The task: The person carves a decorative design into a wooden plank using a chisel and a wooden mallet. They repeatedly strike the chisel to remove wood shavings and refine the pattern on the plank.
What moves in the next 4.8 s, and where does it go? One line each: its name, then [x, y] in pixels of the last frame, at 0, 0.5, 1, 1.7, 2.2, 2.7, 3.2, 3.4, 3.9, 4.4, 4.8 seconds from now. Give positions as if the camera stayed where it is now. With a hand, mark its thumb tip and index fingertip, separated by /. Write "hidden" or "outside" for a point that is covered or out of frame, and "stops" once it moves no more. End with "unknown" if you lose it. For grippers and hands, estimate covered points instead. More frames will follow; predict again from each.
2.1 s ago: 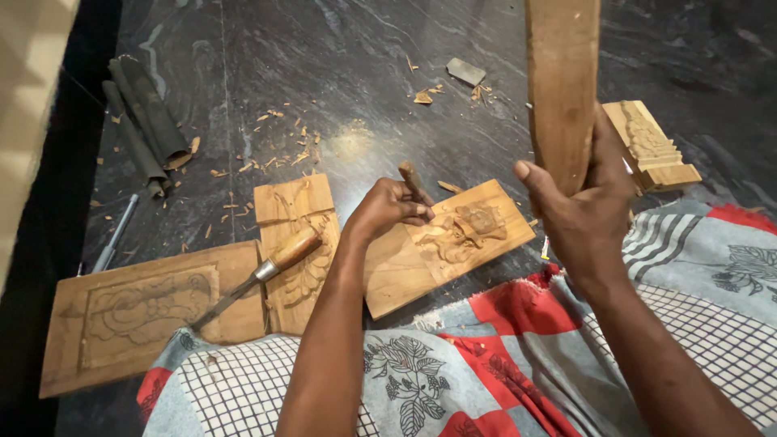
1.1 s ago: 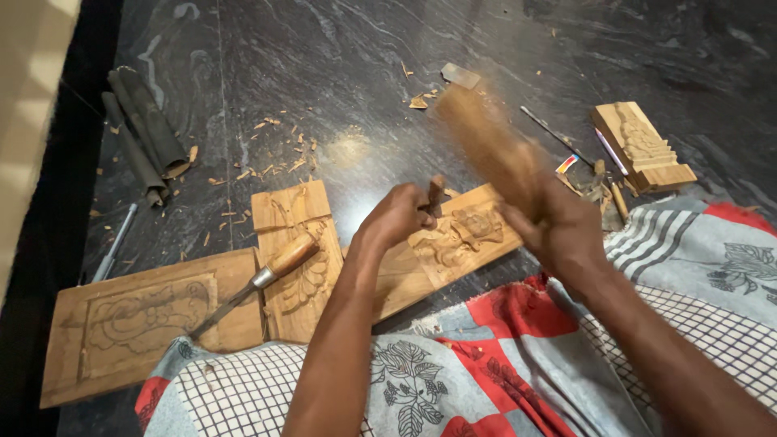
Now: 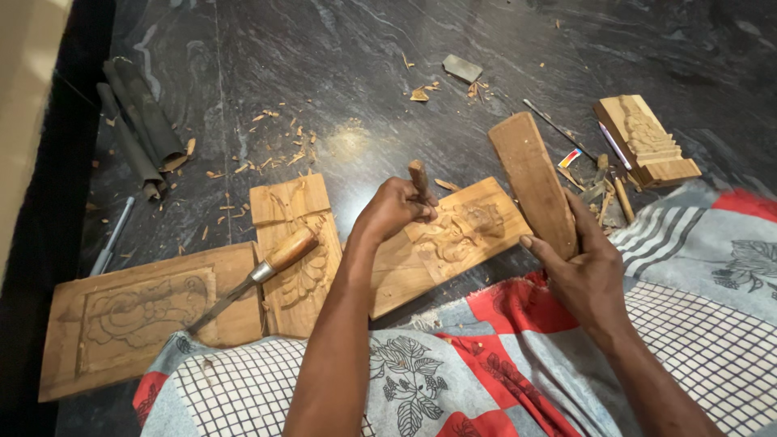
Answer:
wooden block mallet: [537, 188] [498, 155] [531, 169] [537, 182] [530, 153] [522, 179] [517, 203] [514, 203] [530, 215] [618, 229] [610, 211]
small chisel with brown handle: [422, 191] [432, 194] [421, 192] [419, 188] [438, 195] [388, 198] [383, 214] [386, 228] [368, 238] [462, 250] [474, 245]
light wooden plank with partly carved figure: [444, 244] [444, 244] [444, 244] [444, 244] [444, 244] [444, 244] [443, 258] [440, 261] [449, 264] [438, 261] [438, 261]
left hand: [427, 209]/[431, 205] [429, 214]/[432, 212] [415, 211]/[422, 212] [421, 206]/[427, 202] [428, 212]/[435, 210] [386, 216]/[390, 212] [379, 220]/[382, 228] [384, 241]/[382, 243] [383, 240]/[375, 230] [494, 240]/[497, 229] [512, 250]/[516, 240]
right hand: [525, 241]/[562, 188] [503, 219]/[538, 147] [532, 230]/[569, 170] [530, 236]/[566, 180] [521, 217]/[566, 158] [537, 237]/[555, 174] [506, 232]/[524, 222] [509, 241]/[528, 236] [527, 244]/[529, 245] [597, 262]/[595, 265] [599, 239]/[591, 248]

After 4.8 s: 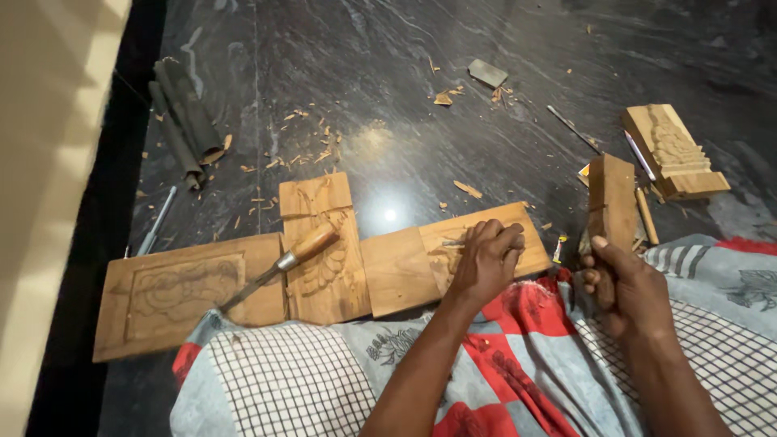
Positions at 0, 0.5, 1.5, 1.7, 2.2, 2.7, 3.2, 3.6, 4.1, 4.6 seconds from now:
wooden block mallet: [612, 216] [613, 224] [562, 269] [559, 268] [564, 255] [537, 255] [585, 238] [539, 245] [533, 245] [572, 240]
left hand: [517, 249]/[520, 239] [510, 244]/[508, 243] [498, 250]/[507, 249] [499, 246]/[507, 249] [499, 247]/[509, 238] [492, 242]/[505, 225] [503, 236]/[511, 215] stops
right hand: [600, 242]/[593, 251] [582, 270]/[587, 272] [527, 302]/[537, 290] [526, 302]/[536, 289] [532, 293]/[545, 276] [518, 292]/[527, 273] [555, 273]/[566, 262] [524, 288]/[547, 252] [519, 286]/[537, 250] [540, 272]/[547, 264]

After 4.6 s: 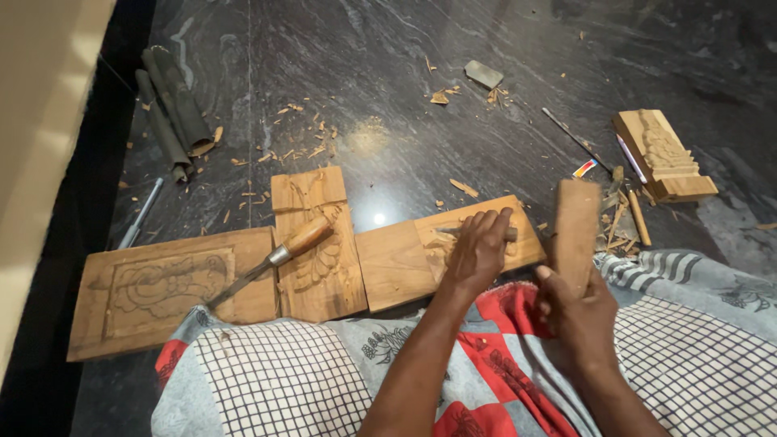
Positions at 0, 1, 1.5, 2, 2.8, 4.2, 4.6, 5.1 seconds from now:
wooden block mallet: [575, 240] [528, 248] [595, 224] [561, 232] [580, 231] [585, 229] [570, 230] [557, 228]
left hand: [501, 236]/[510, 213] [487, 228]/[493, 202] [503, 229]/[511, 208] [497, 227]/[503, 217] [503, 229]/[510, 217] [491, 225]/[503, 211] [506, 229]/[517, 209] [498, 226]/[508, 210]
right hand: [543, 272]/[549, 264] [516, 285]/[521, 267] [563, 273]/[572, 254] [534, 277]/[552, 246] [545, 268]/[564, 249] [544, 262]/[565, 243] [536, 264]/[552, 244] [526, 267]/[552, 235]

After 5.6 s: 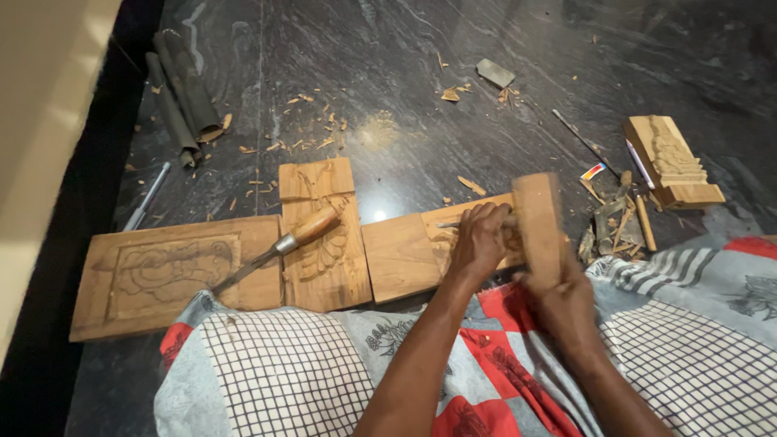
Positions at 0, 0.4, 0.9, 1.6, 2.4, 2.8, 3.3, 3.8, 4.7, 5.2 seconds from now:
wooden block mallet: [540, 234] [581, 226] [527, 235] [544, 226] [550, 229] [565, 225] [557, 229] [575, 223] [526, 236] [559, 233]
right hand: [519, 276]/[541, 237] [542, 262]/[563, 238] [513, 279]/[535, 237] [522, 268]/[545, 233] [528, 270]/[546, 240] [535, 262]/[552, 237] [524, 264]/[549, 233] [541, 263]/[566, 235] [511, 278]/[539, 230] [535, 264]/[545, 247]

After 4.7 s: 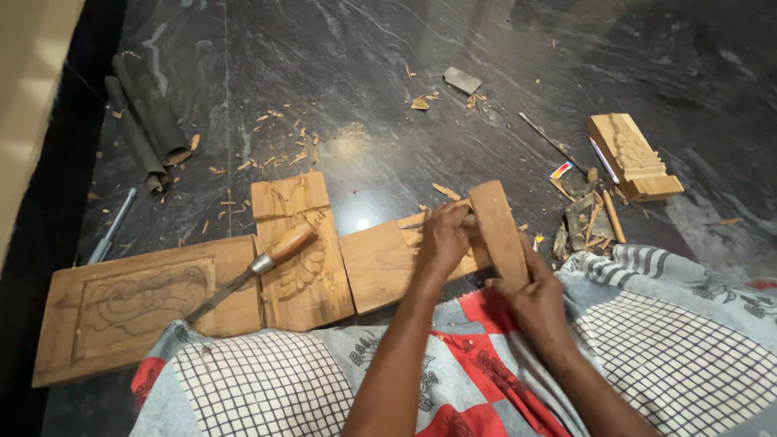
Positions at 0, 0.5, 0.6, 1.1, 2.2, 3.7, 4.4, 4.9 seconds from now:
wooden block mallet: [500, 238] [532, 233] [539, 231] [543, 223] [506, 234] [505, 232] [515, 229] [518, 235]
small chisel with brown handle: [441, 223] [457, 226] [459, 226] [458, 227] [447, 224] [443, 224] [456, 229] [457, 232]
left hand: [462, 229]/[467, 217] [481, 226]/[489, 216] [481, 227]/[490, 220] [484, 227]/[490, 218] [469, 226]/[476, 216] [465, 222]/[472, 212] [477, 233]/[485, 221] [492, 241]/[487, 235]
right hand: [489, 281]/[513, 231] [510, 265]/[520, 247] [514, 263]/[524, 251] [517, 263]/[534, 236] [497, 277]/[510, 237] [502, 281]/[523, 231] [502, 273]/[520, 232] [504, 280]/[526, 236]

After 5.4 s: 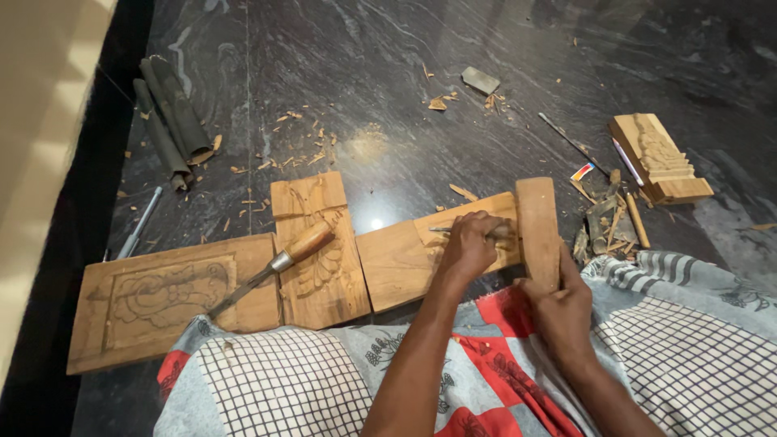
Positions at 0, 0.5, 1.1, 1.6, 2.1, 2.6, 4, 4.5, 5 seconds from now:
wooden block mallet: [539, 237] [535, 228] [529, 226] [527, 223] [527, 226] [527, 216] [556, 186] [525, 201] [518, 220]
small chisel with brown handle: [471, 231] [370, 190] [382, 218] [417, 200] [423, 203] [443, 214] [451, 215] [401, 194] [403, 212]
light wooden plank with partly carved figure: [446, 251] [445, 248] [444, 250] [443, 246] [443, 246] [443, 246] [443, 246] [443, 246] [442, 273]
left hand: [497, 242]/[506, 227] [379, 170]/[375, 154] [399, 220]/[394, 215] [425, 204]/[427, 203] [431, 205]/[435, 205] [447, 217]/[447, 209] [450, 219]/[454, 205] [412, 202]/[415, 205] [405, 222]/[411, 223]
right hand: [525, 281]/[554, 237] [520, 266]/[531, 253] [513, 261]/[521, 257] [512, 258]/[522, 255] [512, 258]/[521, 254] [514, 250]/[537, 226] [538, 247]/[600, 187] [524, 251]/[552, 224] [525, 268]/[548, 251]

